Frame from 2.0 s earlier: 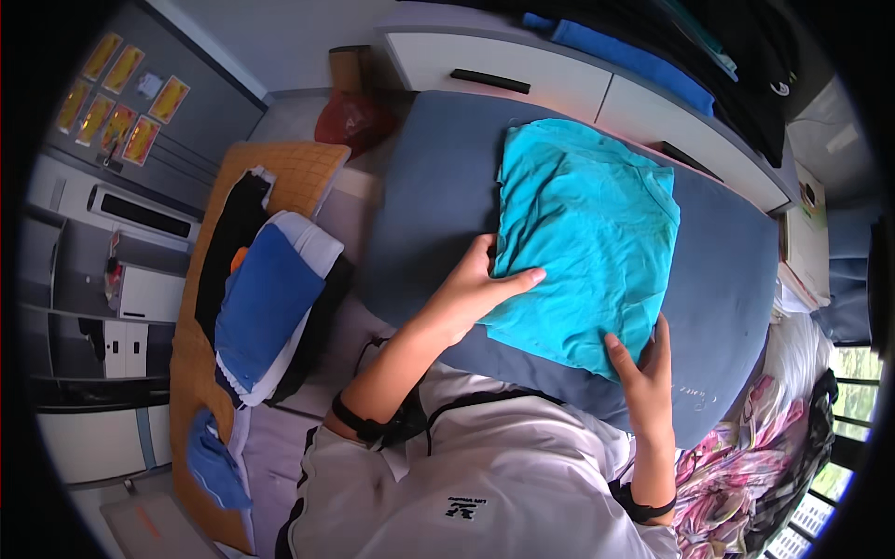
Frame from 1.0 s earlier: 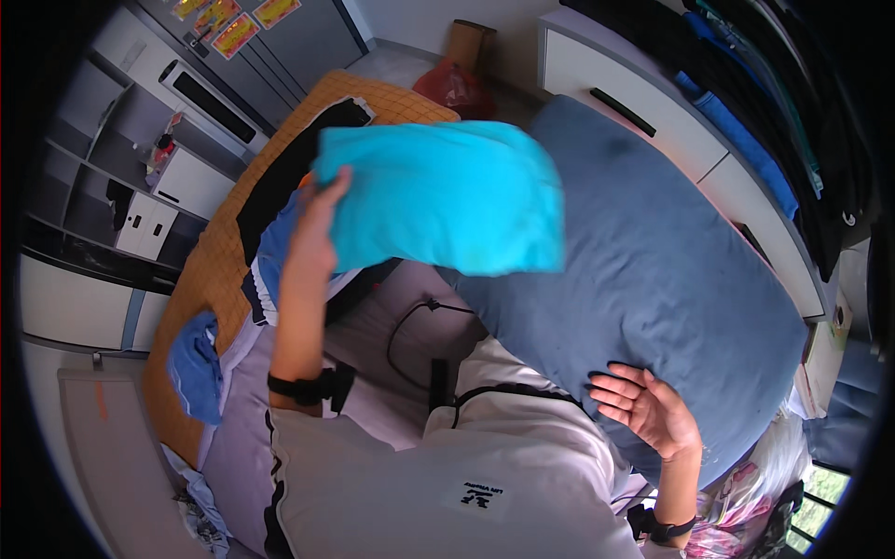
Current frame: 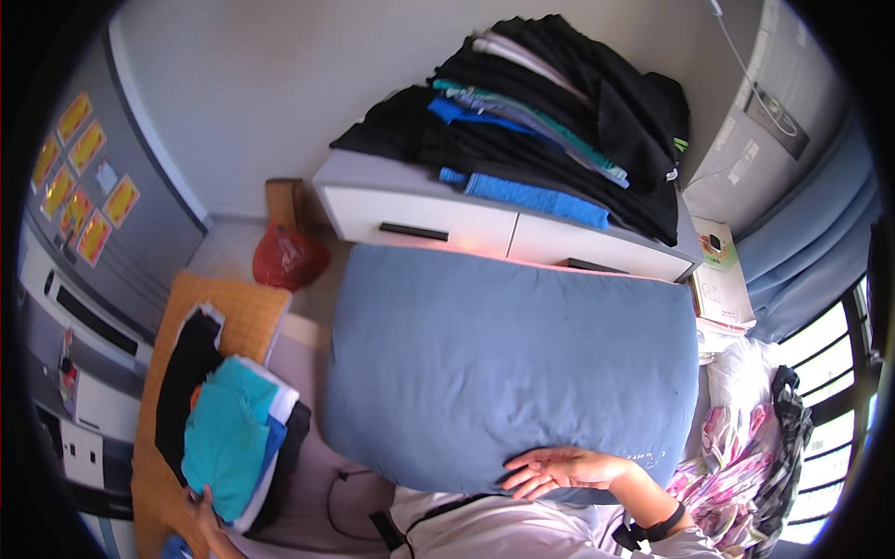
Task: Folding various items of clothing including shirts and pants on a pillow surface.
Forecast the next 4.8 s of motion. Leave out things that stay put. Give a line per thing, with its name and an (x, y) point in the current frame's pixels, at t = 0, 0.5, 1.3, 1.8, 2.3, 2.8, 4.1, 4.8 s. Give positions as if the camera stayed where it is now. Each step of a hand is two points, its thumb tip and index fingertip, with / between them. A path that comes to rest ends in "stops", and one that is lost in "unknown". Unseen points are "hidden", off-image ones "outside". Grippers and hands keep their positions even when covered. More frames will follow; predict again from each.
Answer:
blue pillow with pink underside: (510, 363) (504, 374) (603, 516) (507, 407) (488, 456) (494, 402) (508, 404) (516, 380)
red Cheez-It pillow: hidden hidden (520, 348) (529, 278) (507, 321) (509, 278) (531, 256) (531, 256)
left hand: (201, 483)/(188, 477) (339, 319)/(330, 305) (210, 354)/(224, 328) (355, 323)/(347, 310) (327, 349)/(319, 346) (303, 320)/(317, 317) (298, 368)/(314, 381) (516, 469)/(538, 436)
right hand: (533, 465)/(508, 467) (668, 326)/(700, 314) (762, 480)/(752, 475) (684, 347)/(685, 347) unknown

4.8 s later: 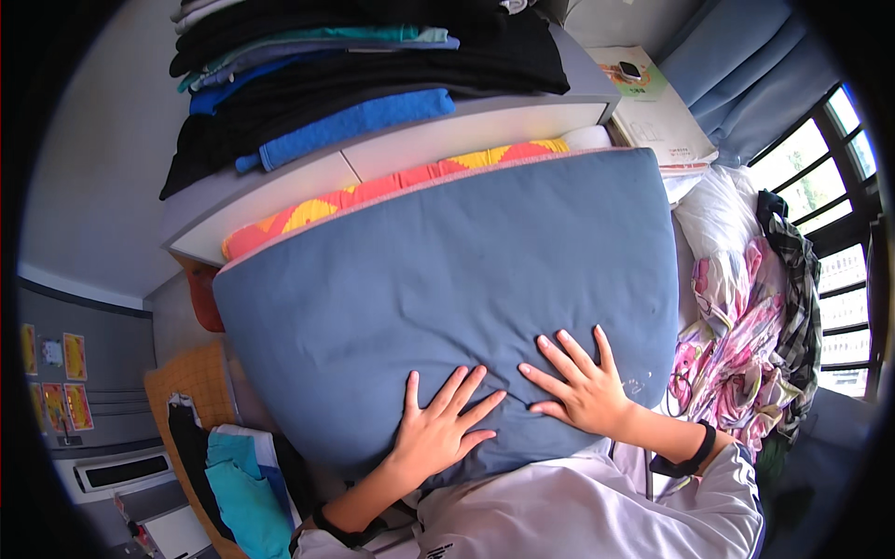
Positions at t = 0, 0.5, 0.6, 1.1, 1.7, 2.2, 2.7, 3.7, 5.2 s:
blue pillow with pink underside: (461, 307) (461, 305) (453, 276) (442, 265) (479, 248) (472, 245) (438, 277) (517, 274) (448, 345)
left hand: (488, 423)/(495, 382) (294, 216)/(279, 231) (260, 201)/(252, 221) (292, 226)/(271, 217) (233, 260)/(209, 262) (222, 285)/(215, 287) (227, 295)/(234, 301) (235, 370)/(234, 356) unknown
right hand: (533, 407)/(522, 364) (564, 167)/(569, 148) (574, 142)/(578, 129) (568, 112)/(577, 109) (643, 177)/(668, 162) (648, 171)/(653, 181) (655, 168)/(659, 173) (627, 265)/(646, 227) (599, 244)/(588, 230)

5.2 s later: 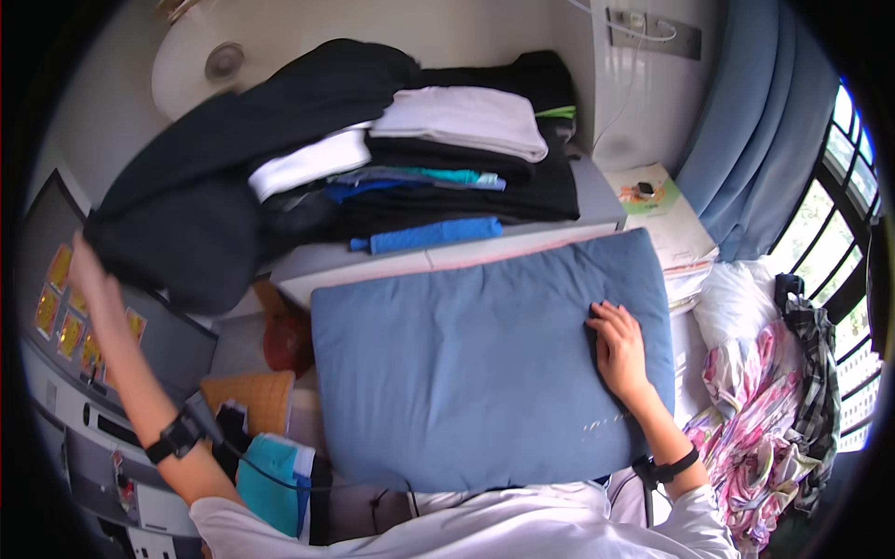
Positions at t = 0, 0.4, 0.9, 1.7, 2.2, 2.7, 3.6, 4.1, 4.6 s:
black pants with white stripe: (224, 175) (185, 419) (436, 372) (508, 398) (487, 415) (527, 398) (518, 359) (509, 398) (535, 438)
left hand: (82, 217)/(94, 215) (88, 253)/(93, 260) (404, 359)/(414, 337) (465, 436)/(458, 421) (361, 458)/(353, 448) (342, 389)/(349, 379) (303, 264)/(292, 258) (279, 441)/(259, 449) (360, 488)/(345, 474)
right hand: (606, 335)/(596, 324) (547, 345)/(542, 329) (522, 303)/(516, 261) (617, 240)/(608, 235) (575, 348)/(587, 315) (683, 350)/(684, 337) (621, 225)/(623, 212) (697, 295)/(684, 280) (694, 376)/(694, 372)

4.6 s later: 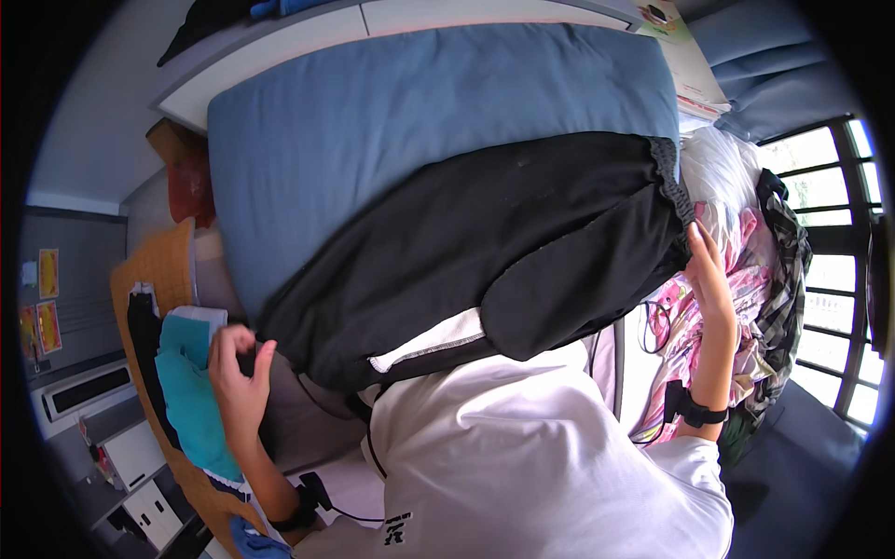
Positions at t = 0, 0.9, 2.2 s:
black pants with white stripe: (482, 259) (589, 87) (249, 237)
left hand: (285, 354)/(262, 340) (215, 159)/(231, 105) (209, 212)/(211, 201)
right hand: (695, 224)/(686, 219) (761, 136)/(744, 123) (556, 166)/(560, 124)

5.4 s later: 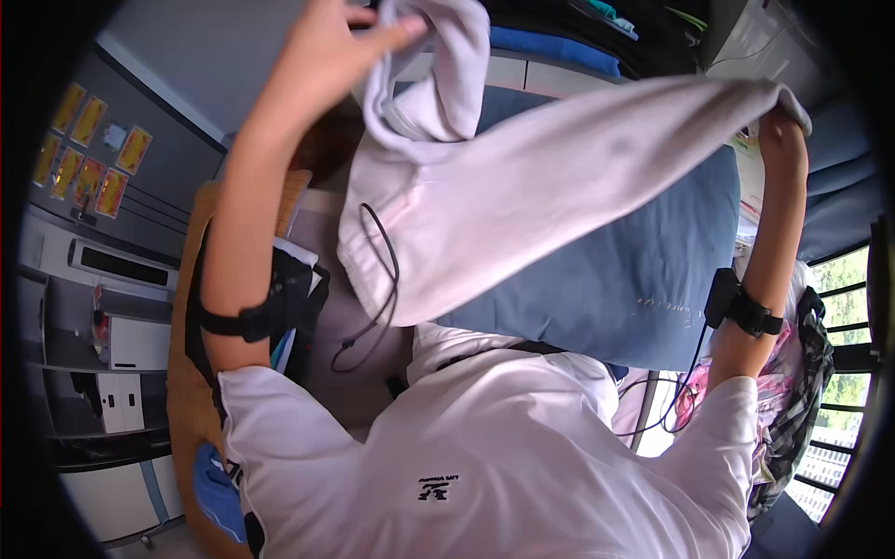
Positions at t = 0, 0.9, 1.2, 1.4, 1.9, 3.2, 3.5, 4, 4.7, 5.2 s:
pale pink sweatpants: (489, 189) (495, 201) (368, 180) (167, 270) (643, 198) (612, 226) (622, 219) (568, 252) (529, 281) (514, 282)
left hand: (402, 39)/outside (356, 216)/(364, 194) (141, 206)/(147, 199) unknown
right hand: (778, 101)/(765, 86) (414, 303)/(382, 280) (237, 238)/(228, 204) (71, 168)/(86, 145) (777, 256)/(766, 254) (715, 138)/(719, 145) (703, 150)/(711, 139) (760, 267)/(748, 232) (648, 329)/(618, 294) (549, 297)/(528, 287)

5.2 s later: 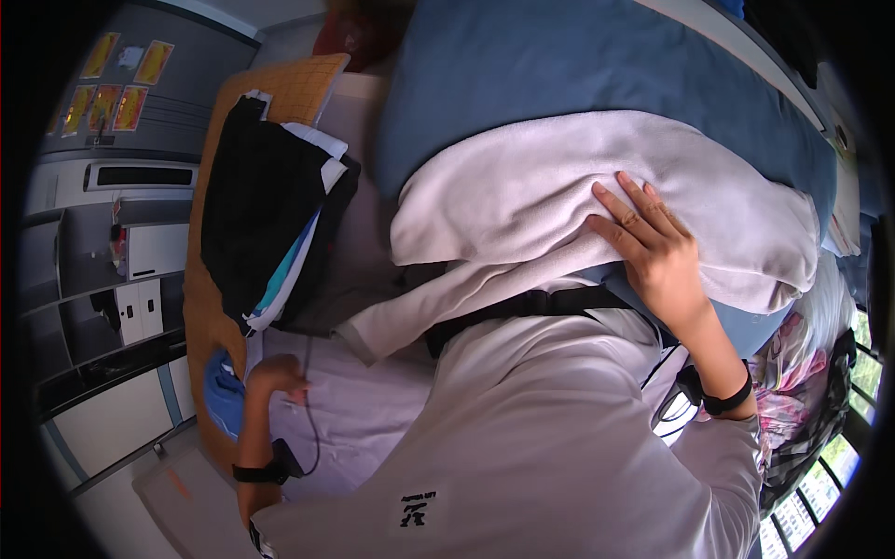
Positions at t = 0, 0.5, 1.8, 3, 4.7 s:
pale pink sweatpants: (587, 210) (588, 213) (653, 207) (670, 219) (755, 199)
left hand: (309, 393)/(299, 399) (365, 335)/(353, 326) (360, 239)/(359, 224) (423, 212)/(460, 196) (425, 262)/(419, 220)
right hand: (624, 239)/(602, 219) (616, 265)/(599, 228) (624, 252)/(609, 219) (787, 309)/(794, 288) unknown

